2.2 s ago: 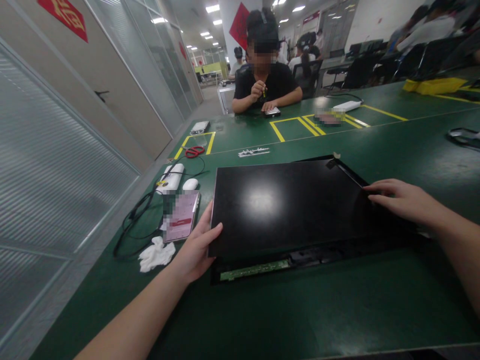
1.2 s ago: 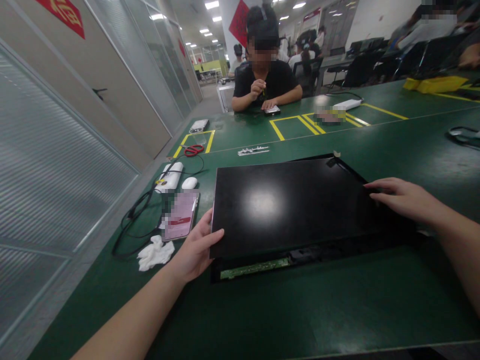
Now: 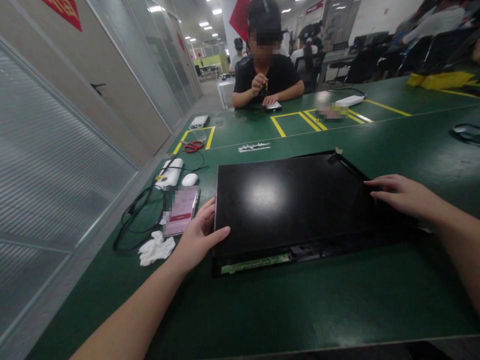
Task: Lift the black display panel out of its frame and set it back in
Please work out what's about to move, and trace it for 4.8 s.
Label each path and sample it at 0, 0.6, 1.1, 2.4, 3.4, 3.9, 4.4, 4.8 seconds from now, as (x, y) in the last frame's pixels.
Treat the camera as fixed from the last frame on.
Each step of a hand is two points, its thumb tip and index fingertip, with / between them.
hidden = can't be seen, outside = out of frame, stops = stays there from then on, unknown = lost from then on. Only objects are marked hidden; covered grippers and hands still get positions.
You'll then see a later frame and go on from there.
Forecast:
left hand: (229, 229)/(227, 204) (230, 232)/(226, 211) (233, 237)/(226, 215) (247, 286)/(254, 232) (244, 279)/(253, 236) (236, 275)/(246, 234) (227, 226)/(222, 204) (215, 223)/(219, 204)

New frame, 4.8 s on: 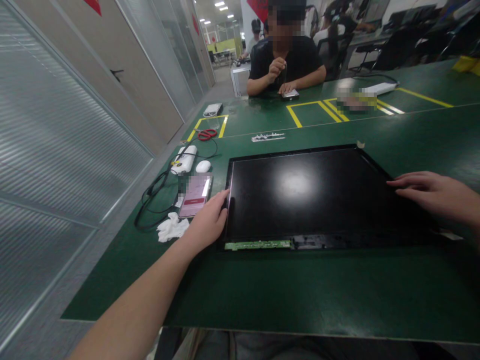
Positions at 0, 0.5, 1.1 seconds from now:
left hand: (227, 209)/(231, 191) (229, 203)/(221, 185) (237, 207)/(224, 186)

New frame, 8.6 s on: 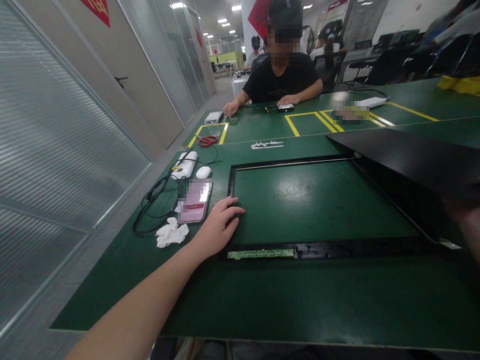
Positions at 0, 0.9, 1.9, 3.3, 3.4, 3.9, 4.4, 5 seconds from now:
black display panel: hidden hidden (424, 158) (355, 183) (344, 186) (303, 198) (299, 199) (306, 201)
left hand: (236, 219)/(244, 214) (237, 219)/(244, 215) (237, 218)/(244, 213) (224, 200)/(215, 186) (223, 201)/(217, 187) (219, 203)/(224, 183) (227, 204)/(228, 187) (233, 208)/(233, 189)

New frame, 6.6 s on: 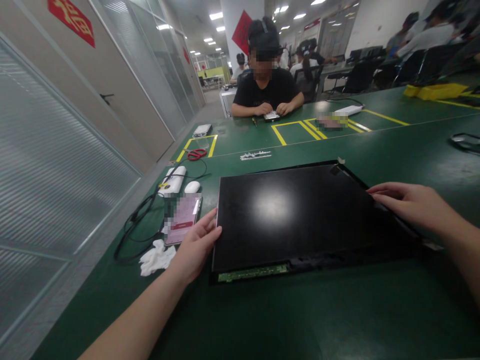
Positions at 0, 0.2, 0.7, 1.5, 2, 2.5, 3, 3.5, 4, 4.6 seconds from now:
left hand: (226, 228)/(222, 207) (226, 226)/(221, 208) (229, 232)/(223, 208) (229, 233)/(223, 206) (229, 233)/(222, 208) (230, 235)/(223, 208) (230, 233)/(224, 207) (230, 232)/(224, 212) (230, 234)/(224, 216) (230, 236)/(227, 218)

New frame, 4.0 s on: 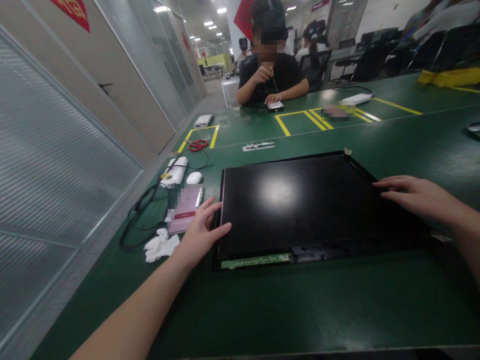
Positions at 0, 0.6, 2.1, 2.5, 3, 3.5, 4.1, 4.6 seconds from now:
left hand: (232, 224)/(226, 206) (232, 226)/(229, 208) (237, 250)/(251, 242) (238, 250)/(251, 239) (238, 251)/(251, 239) (239, 251)/(252, 240) (238, 251)/(253, 240) (240, 243)/(246, 222)

